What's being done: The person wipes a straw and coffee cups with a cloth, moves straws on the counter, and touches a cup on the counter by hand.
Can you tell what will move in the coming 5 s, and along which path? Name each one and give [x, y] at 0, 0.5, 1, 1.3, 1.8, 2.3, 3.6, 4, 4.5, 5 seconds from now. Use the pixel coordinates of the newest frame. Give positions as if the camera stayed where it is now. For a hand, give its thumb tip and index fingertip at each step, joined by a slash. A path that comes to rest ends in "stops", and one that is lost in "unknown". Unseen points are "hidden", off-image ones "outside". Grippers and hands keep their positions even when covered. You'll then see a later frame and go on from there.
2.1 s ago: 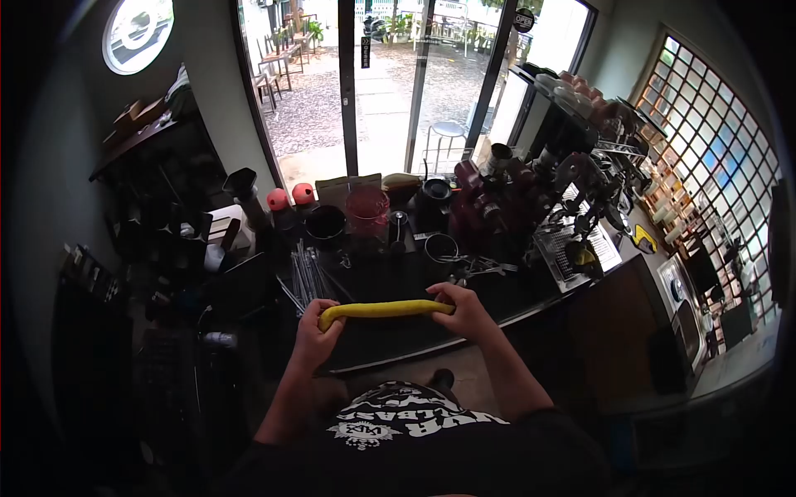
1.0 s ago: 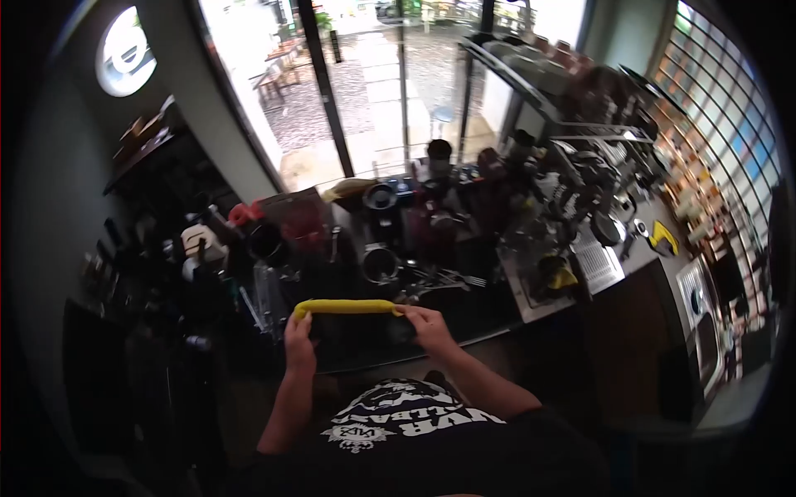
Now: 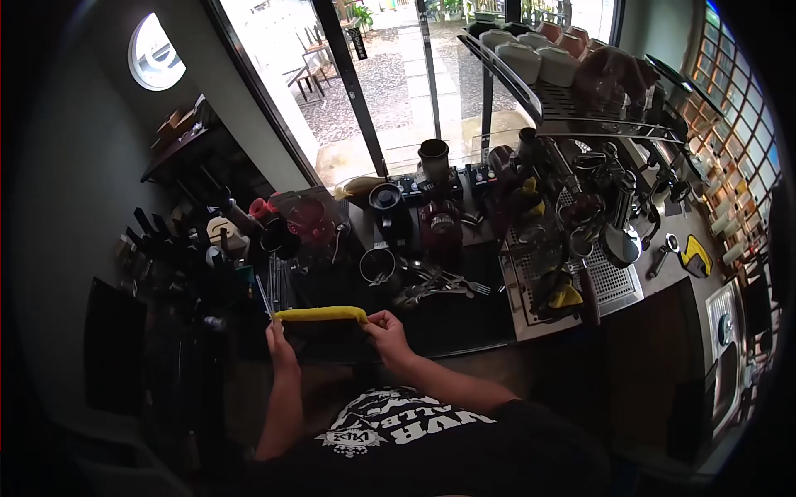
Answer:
yellow and grey cloth: [321, 313] [314, 302] [300, 304] [294, 314] [264, 298] [267, 295] [323, 327] [295, 333] [339, 310] [341, 312]
left hand: [273, 317]/[278, 315] [278, 291]/[283, 290] [264, 298]/[274, 284] [262, 313]/[272, 298] [242, 291]/[242, 281] [251, 295]/[250, 282] [306, 350]/[298, 342] [261, 339]/[268, 323] [319, 310]/[317, 300] [322, 311]/[320, 301]
right hand: [362, 322]/[367, 319] [350, 316]/[355, 319] [334, 332]/[340, 322] [335, 334]/[338, 326] [294, 323]/[298, 311] [295, 323]/[293, 311] [351, 347]/[342, 330] [337, 343]/[335, 327] [365, 313]/[367, 304] [368, 318]/[369, 310]

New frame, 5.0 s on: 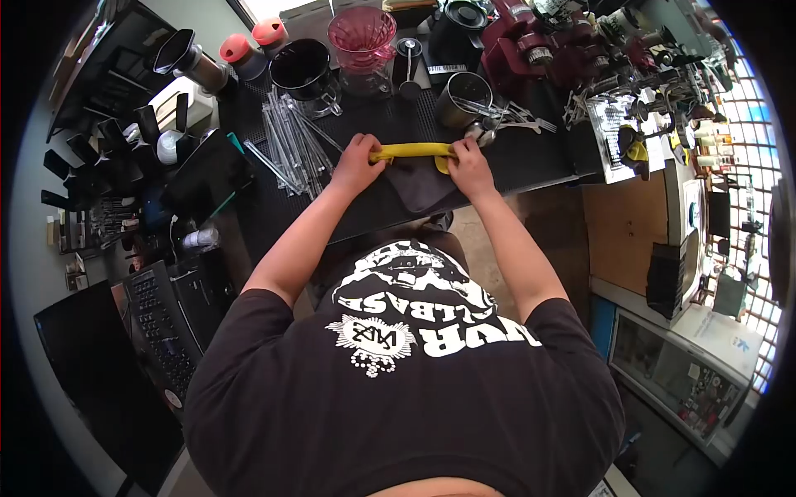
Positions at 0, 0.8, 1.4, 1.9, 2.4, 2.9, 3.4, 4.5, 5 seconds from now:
yellow and grey cloth: [413, 157] [414, 178] [424, 192] [444, 192] [464, 131] [483, 76] [510, 102] [316, 141] [370, 131]
left hand: [382, 160]/[378, 147] [380, 188]/[380, 173] [392, 201]/[389, 186] [428, 201]/[431, 183] [482, 144]/[485, 137] [506, 61]/[504, 71] [523, 73]/[524, 86] [298, 104]/[310, 117] [384, 96]/[383, 118]
right hand: [451, 159]/[452, 149] [452, 181]/[451, 171] [455, 202]/[457, 193] [465, 199]/[460, 187] [536, 178]/[549, 161] [526, 129]/[515, 123] [530, 162]/[517, 138] [334, 187]/[338, 175] [372, 175]/[380, 163]

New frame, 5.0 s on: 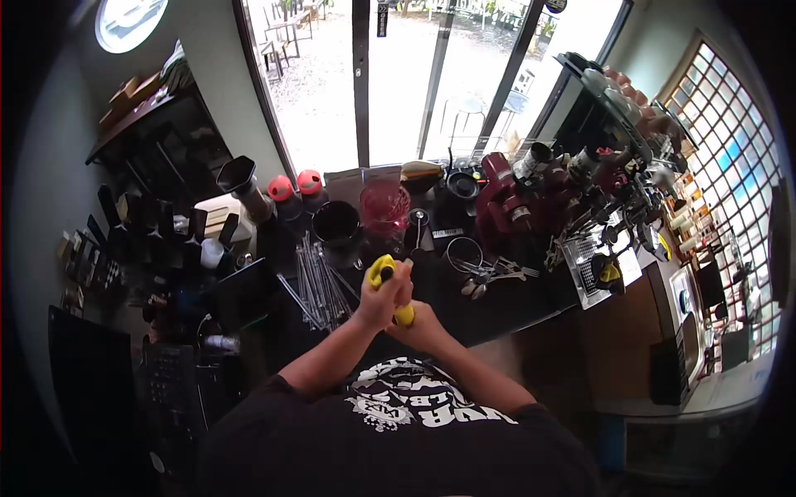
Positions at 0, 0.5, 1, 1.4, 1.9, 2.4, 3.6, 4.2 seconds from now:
yellow and grey cloth: [391, 288] [392, 305] [412, 303] [449, 298] [483, 275] [452, 308] [406, 307] [392, 306]
left hand: [403, 265]/[402, 280] [401, 282]/[399, 298] [413, 269]/[413, 297] [456, 266]/[459, 293] [478, 251]/[491, 257] [429, 291]/[420, 288] [308, 395]/[289, 393] [306, 397]/[288, 395]
right hand: [389, 320]/[395, 311] [393, 334]/[398, 323] [411, 332]/[416, 330] [445, 324]/[446, 328] [478, 309]/[476, 300] [480, 322]/[466, 319] [428, 328]/[433, 317] [406, 304]/[411, 300]

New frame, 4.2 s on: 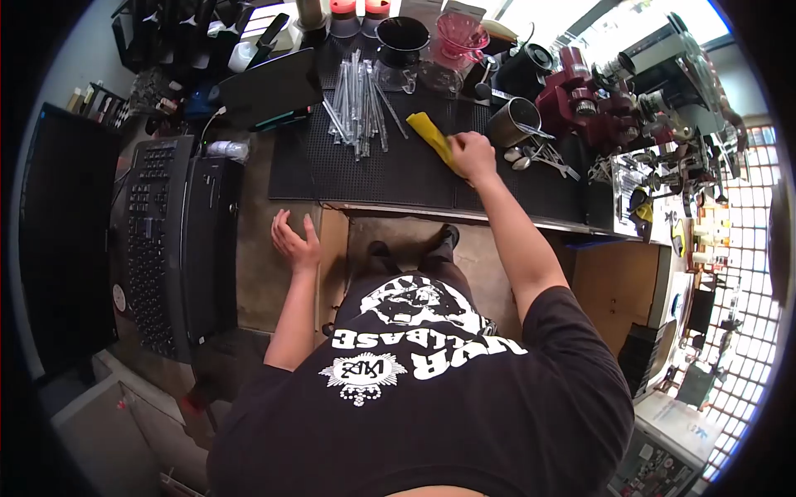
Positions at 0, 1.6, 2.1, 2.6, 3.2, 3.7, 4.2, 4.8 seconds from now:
yellow and grey cloth: [434, 139] [626, 95] [616, 234] [580, 208] [535, 200] [408, 135] [333, 111] [437, 88]
wrapped straw: hidden [447, 161] [458, 176] [522, 92] [517, 123] hidden hidden hidden
wrapped straw: [392, 111] [392, 111] [392, 111] [392, 111] [392, 111] [392, 111] [390, 101] [443, 70]
left hand: [307, 218]/[288, 211] [430, 184]/[443, 159] [444, 167]/[450, 162] [548, 105]/[549, 99] [515, 178]/[510, 184] [387, 143]/[388, 146] [316, 105]/[333, 108] [436, 102]/[441, 109]
right hand: [451, 140]/[456, 139] [720, 157]/[708, 128] [589, 179]/[578, 167] [561, 206]/[561, 203] [518, 211]/[512, 208] [442, 151]/[447, 155] [396, 122]/[406, 120] [435, 114]/[439, 111]

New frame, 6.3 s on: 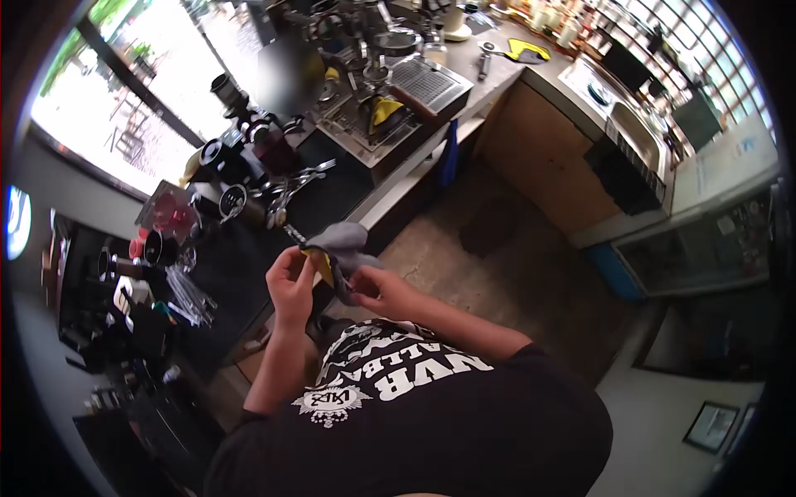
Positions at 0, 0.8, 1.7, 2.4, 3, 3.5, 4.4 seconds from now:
yellow and grey cloth: [338, 255] [217, 309] [210, 310] [479, 226] [519, 152] [488, 68] [471, 73]
wrapped straw: [300, 239] [293, 269] hidden hidden hidden hidden hidden
left hand: [313, 254]/[314, 249] [204, 325]/[202, 320] [185, 326]/[185, 310] [461, 201]/[457, 207] [521, 130]/[513, 132] [482, 57]/[476, 57] [460, 67]/[458, 67]
right hand: [354, 297]/[355, 286] [320, 290]/[322, 284] [231, 298]/[232, 304] [494, 228]/[483, 215] [520, 176]/[516, 179] [521, 73]/[516, 77] [485, 21]/[493, 17]

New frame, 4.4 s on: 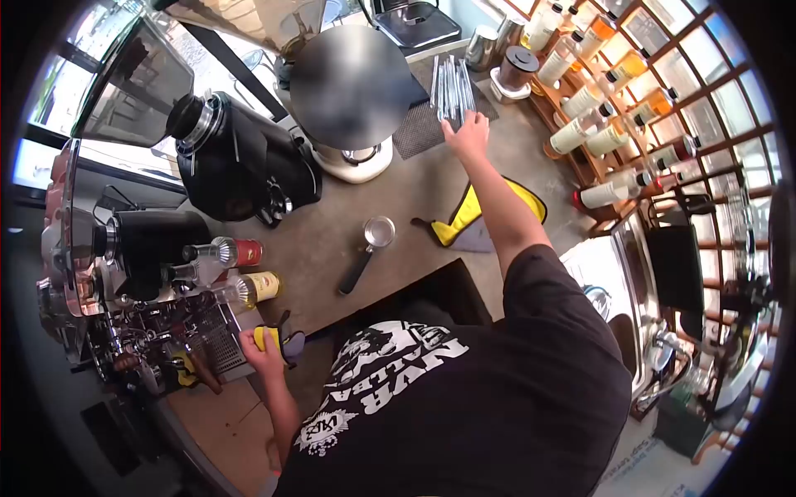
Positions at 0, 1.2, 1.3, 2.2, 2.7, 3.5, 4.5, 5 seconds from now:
yellow and grey cloth: [276, 340] [335, 320] [336, 319] [301, 421] [304, 496] [234, 476] [161, 441] [177, 454]
bundle of wrapped straws: [453, 91] [461, 101] [462, 105] [342, 310] [261, 474] [132, 373] [136, 355] [136, 355]
left hand: [264, 329]/[258, 333] [321, 310]/[315, 315] [323, 309]/[317, 314] [295, 414]/[289, 415] [286, 495]/[290, 493] [228, 481]/[230, 478] [156, 448]/[153, 444] [184, 485]/[185, 485]
right hand: [445, 122]/[469, 111] [467, 121]/[474, 103] [466, 126]/[476, 113] [273, 359]/[269, 356] outside [141, 401]/[142, 397] [174, 445]/[171, 440] [182, 459]/[176, 453]

